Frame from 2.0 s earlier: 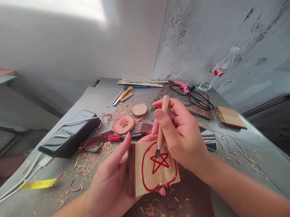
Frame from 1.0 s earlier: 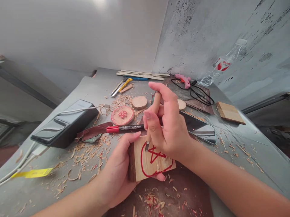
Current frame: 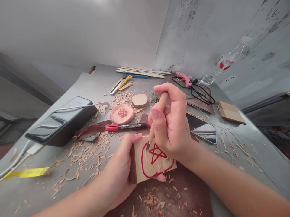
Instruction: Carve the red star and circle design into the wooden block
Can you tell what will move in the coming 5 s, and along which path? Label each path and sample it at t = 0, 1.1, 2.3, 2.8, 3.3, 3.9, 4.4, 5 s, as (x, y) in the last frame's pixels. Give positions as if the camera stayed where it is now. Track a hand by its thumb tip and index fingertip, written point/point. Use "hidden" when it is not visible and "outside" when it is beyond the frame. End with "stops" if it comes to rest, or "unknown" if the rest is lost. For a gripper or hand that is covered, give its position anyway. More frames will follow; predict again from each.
wood-handled carving chisel: (156, 121) (151, 128) (155, 123) (153, 127) (157, 124) (148, 137) (158, 125) (153, 129)
left hand: (147, 132)/(162, 138) (149, 137)/(162, 143) (144, 136)/(162, 140) (149, 136)/(163, 143) (147, 134)/(162, 141) (150, 138)/(161, 142) (144, 135)/(159, 139) (146, 139)/(160, 144)
right hand: (149, 107)/(152, 90) (142, 116)/(142, 103) (148, 110)/(150, 96) (144, 113)/(146, 102) (150, 110)/(152, 98) (136, 124)/(138, 113) (152, 110)/(154, 101) (143, 116)/(145, 108)

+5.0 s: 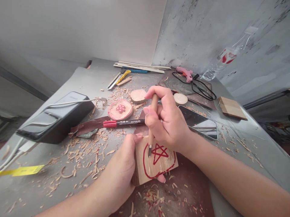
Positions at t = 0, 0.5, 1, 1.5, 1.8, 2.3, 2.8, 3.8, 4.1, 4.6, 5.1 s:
wood-handled carving chisel: (152, 125) (150, 130) (154, 129) (150, 146) (157, 132) (156, 133) (151, 135) (151, 139) (161, 128) (162, 126) (153, 139)
left hand: (146, 135)/(160, 140) (149, 134)/(163, 142) (147, 133)/(161, 141) (150, 129)/(158, 130) (150, 126)/(161, 131) (147, 132)/(157, 137) (149, 134)/(159, 145) (147, 132)/(160, 138) (148, 130)/(160, 135) (153, 133)/(166, 142) (146, 131)/(160, 132)
right hand: (142, 111)/(145, 102) (138, 117)/(141, 107) (145, 116)/(150, 106) (139, 127)/(143, 116) (147, 113)/(152, 108) (147, 116)/(150, 110) (137, 121)/(143, 110) (136, 123)/(142, 114) (150, 109)/(153, 104) (154, 110)/(157, 107) (142, 117)/(146, 113)

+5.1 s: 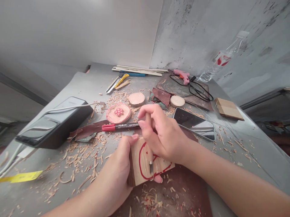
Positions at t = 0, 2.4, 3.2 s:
wooden block with red star and circle: (152, 160) (131, 138) (141, 145)
wood-handled carving chisel: (150, 142) (156, 163) (167, 164)
left hand: (143, 134)/(157, 134) (113, 129)/(134, 117) (140, 126)/(138, 130)
right hand: (138, 121)/(142, 116) (159, 162)/(142, 154) (170, 163)/(163, 178)

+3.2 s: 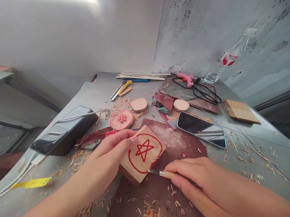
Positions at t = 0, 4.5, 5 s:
wooden block with red star and circle: (143, 154) (139, 169) (139, 169)
wood-handled carving chisel: (170, 175) (166, 183) (172, 185)
left hand: (141, 134)/(140, 137) (137, 196)/(139, 150) unknown
right hand: (174, 175)/(167, 191) (166, 181)/(167, 194) (177, 185)/(178, 201)

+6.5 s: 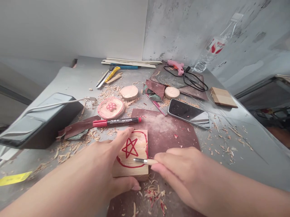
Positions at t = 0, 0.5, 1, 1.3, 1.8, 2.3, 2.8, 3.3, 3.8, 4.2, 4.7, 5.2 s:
wood-handled carving chisel: (155, 163) (166, 157) (162, 157) (161, 158) (161, 158) (161, 159) (160, 159) (158, 159) (160, 160) (145, 167) (159, 159) (163, 151)
left hand: (129, 172)/(127, 129) (129, 175)/(130, 130) (128, 173)/(133, 132) (131, 177)/(129, 131) (131, 176)/(128, 129) (133, 175)/(129, 127) (132, 175)/(131, 132) (130, 177)/(130, 131) (131, 175)/(130, 130) (133, 175)/(133, 129) (133, 174)/(131, 126) (136, 170)/(135, 128)
right hand: (159, 162)/(162, 178) (168, 156)/(172, 169) (162, 154)/(166, 165) (162, 160)/(166, 166) (161, 158)/(153, 158) (169, 157)/(151, 157) (169, 160)/(149, 155) (163, 161)/(145, 158) (165, 158)/(151, 163) (154, 168)/(135, 164) (163, 158)/(149, 156) (165, 149)/(150, 147)

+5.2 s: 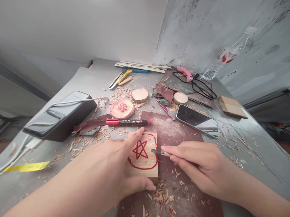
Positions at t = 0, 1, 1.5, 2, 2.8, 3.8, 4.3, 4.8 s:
wooden block with red star and circle: (141, 156) hidden hidden (144, 150) (154, 171) (157, 171) stops
wood-handled carving chisel: (172, 156) (169, 152) (170, 153) (170, 154) (177, 152) (183, 160) (182, 161) (180, 163)
right hand: (174, 155)/(159, 151) (170, 153)/(154, 147) (170, 152)/(154, 146) (171, 156)/(156, 149) (176, 153)/(167, 150) (185, 159)/(169, 162) (192, 165)/(165, 157) (190, 163)/(165, 159)

